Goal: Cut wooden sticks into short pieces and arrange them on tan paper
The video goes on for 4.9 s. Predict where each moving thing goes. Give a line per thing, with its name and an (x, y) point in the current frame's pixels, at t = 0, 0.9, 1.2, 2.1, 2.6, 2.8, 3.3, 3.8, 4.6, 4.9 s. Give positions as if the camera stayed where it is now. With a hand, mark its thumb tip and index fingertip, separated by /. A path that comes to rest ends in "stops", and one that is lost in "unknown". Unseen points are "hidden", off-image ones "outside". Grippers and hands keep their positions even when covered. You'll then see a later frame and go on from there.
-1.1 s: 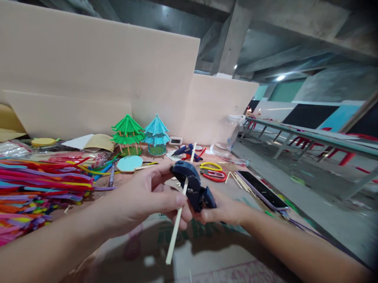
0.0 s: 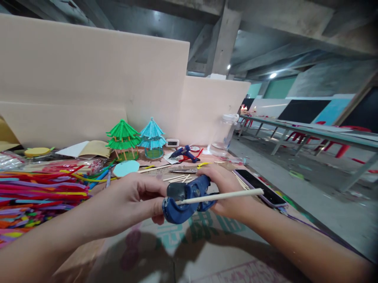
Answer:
blue pipe cutter: (189, 198) (193, 214) (196, 219) (196, 223) (197, 225) (196, 224) (196, 224) (195, 225) (194, 218) (191, 216)
wooden stick: (192, 200) (203, 228) (208, 236) (208, 239) (210, 241) (210, 241) (209, 241) (209, 244) (207, 232) (205, 226)
left hand: (172, 207)/(172, 222) (178, 214)/(193, 189) (181, 218)/(193, 197) (180, 222)/(199, 217) (182, 222)/(198, 220) (181, 221)/(199, 221) (182, 223)/(196, 220) (177, 222)/(195, 218) (178, 219)/(197, 210) (174, 215)/(198, 205)
right hand: (203, 193)/(197, 179) (199, 194)/(198, 179) (200, 192)/(200, 177) (198, 199)/(196, 178) (197, 199)/(198, 178) (198, 197)/(197, 178) (199, 197)/(197, 179) (199, 196)/(197, 178) (200, 196)/(197, 182) (199, 200)/(196, 185)

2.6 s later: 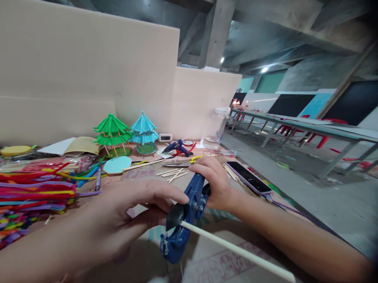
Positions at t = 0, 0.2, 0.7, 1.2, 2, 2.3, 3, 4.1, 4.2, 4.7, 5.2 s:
blue pipe cutter: (187, 215) (187, 214) (186, 214) (185, 216) (184, 209) (182, 207) (173, 181) (154, 227) (153, 231) (151, 229) (152, 232)
wooden stick: (197, 230) (197, 230) (197, 230) (196, 232) (194, 221) (193, 216) (150, 185) (195, 174) (200, 173) (209, 171) (223, 178)
left hand: (170, 214)/(186, 210) (170, 213)/(187, 211) (171, 214)/(184, 210) (165, 214)/(183, 209) (167, 211)/(184, 200) (163, 207)/(185, 196) (156, 185)/(170, 158) (190, 179)/(206, 150) (200, 178)/(212, 153) (216, 169)/(221, 154) (176, 159)/(174, 155)
right hand: (188, 191)/(188, 171) (189, 189)/(187, 170) (190, 189)/(187, 171) (190, 188)/(187, 171) (191, 188)/(187, 174) (190, 191)/(187, 177) (173, 210)/(180, 202) unknown

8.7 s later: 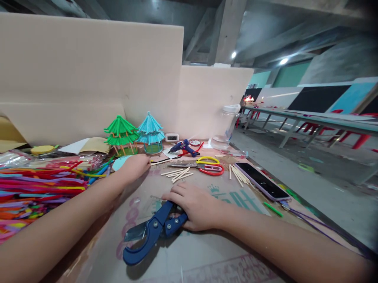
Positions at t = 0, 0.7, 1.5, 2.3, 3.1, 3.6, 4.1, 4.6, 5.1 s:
blue pipe cutter: (157, 230) (178, 175) (186, 171) (189, 182) (192, 186) stops
wooden stick: (158, 162) (152, 137) (174, 167) (180, 187) (178, 194) stops
left hand: (152, 168)/(151, 162) (153, 151)/(157, 152) (160, 172)/(169, 178) (156, 182)/(170, 190) (163, 184)/(178, 193) unknown
right hand: (176, 221)/(163, 201) (188, 188)/(181, 166) (201, 172)/(193, 152) (200, 172)/(199, 150) (208, 167)/(200, 150) (208, 168)/(201, 149) (207, 168)/(200, 153) (203, 172)/(200, 158) (204, 173)/(202, 159)

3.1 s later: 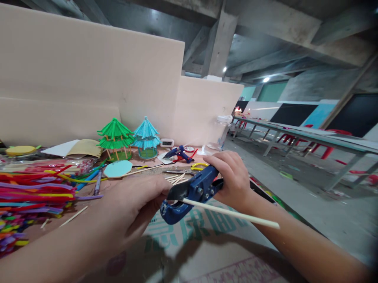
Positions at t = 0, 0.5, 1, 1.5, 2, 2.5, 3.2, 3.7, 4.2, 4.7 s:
blue pipe cutter: (191, 193) (191, 194) (191, 194) (191, 193) (191, 194) (191, 195) (179, 195) (178, 190) (158, 248) (155, 241)
wooden stick: (195, 204) (195, 203) (195, 203) (195, 202) (195, 203) (195, 204) (167, 197) (161, 194) (158, 178) (222, 191)
right hand: (206, 174)/(201, 158) (206, 175)/(201, 157) (205, 176)/(200, 161) (202, 180)/(200, 165) (202, 180)/(201, 166) (202, 181)/(201, 167) (186, 207)/(177, 190) (176, 212)/(184, 206) (177, 227)/(165, 210) (172, 230)/(159, 209)

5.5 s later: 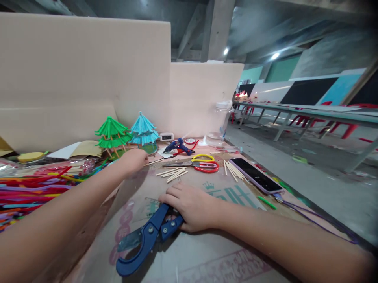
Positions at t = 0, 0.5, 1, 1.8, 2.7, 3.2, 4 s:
blue pipe cutter: (152, 234) (153, 234) (175, 175) (180, 174) (181, 181) (180, 181) (182, 184)
wooden stick: (154, 162) (149, 161) (145, 141) (168, 181) (170, 187) (171, 190) (173, 194)
left hand: (152, 162)/(151, 157) (147, 165)/(144, 161) (147, 155)/(153, 156) (148, 175)/(157, 190) unknown
right hand: (173, 221)/(159, 204) (174, 221)/(160, 203) (173, 187)/(173, 166) (198, 169)/(188, 146) (200, 168)/(189, 148) stops

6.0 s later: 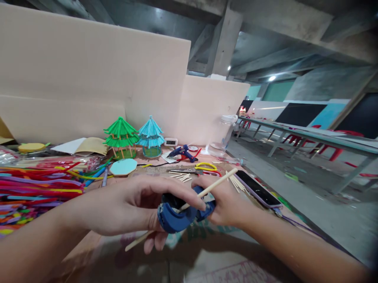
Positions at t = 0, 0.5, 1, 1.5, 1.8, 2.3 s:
blue pipe cutter: (184, 211) (184, 203) (160, 242) (158, 234) (159, 236) (197, 206)
wooden stick: (184, 207) (171, 171) (166, 183) (218, 181) (225, 182) (168, 160)
left hand: (178, 224)/(202, 208) (169, 193)/(185, 167) (180, 185)/(188, 165) (237, 184)/(236, 162) (230, 190)/(224, 159) (173, 163)/(171, 163)
right hand: (198, 205)/(192, 195) (193, 203)/(186, 190) (179, 228)/(167, 209) (177, 229)/(164, 205) (177, 229)/(165, 207) (194, 201)/(190, 180)

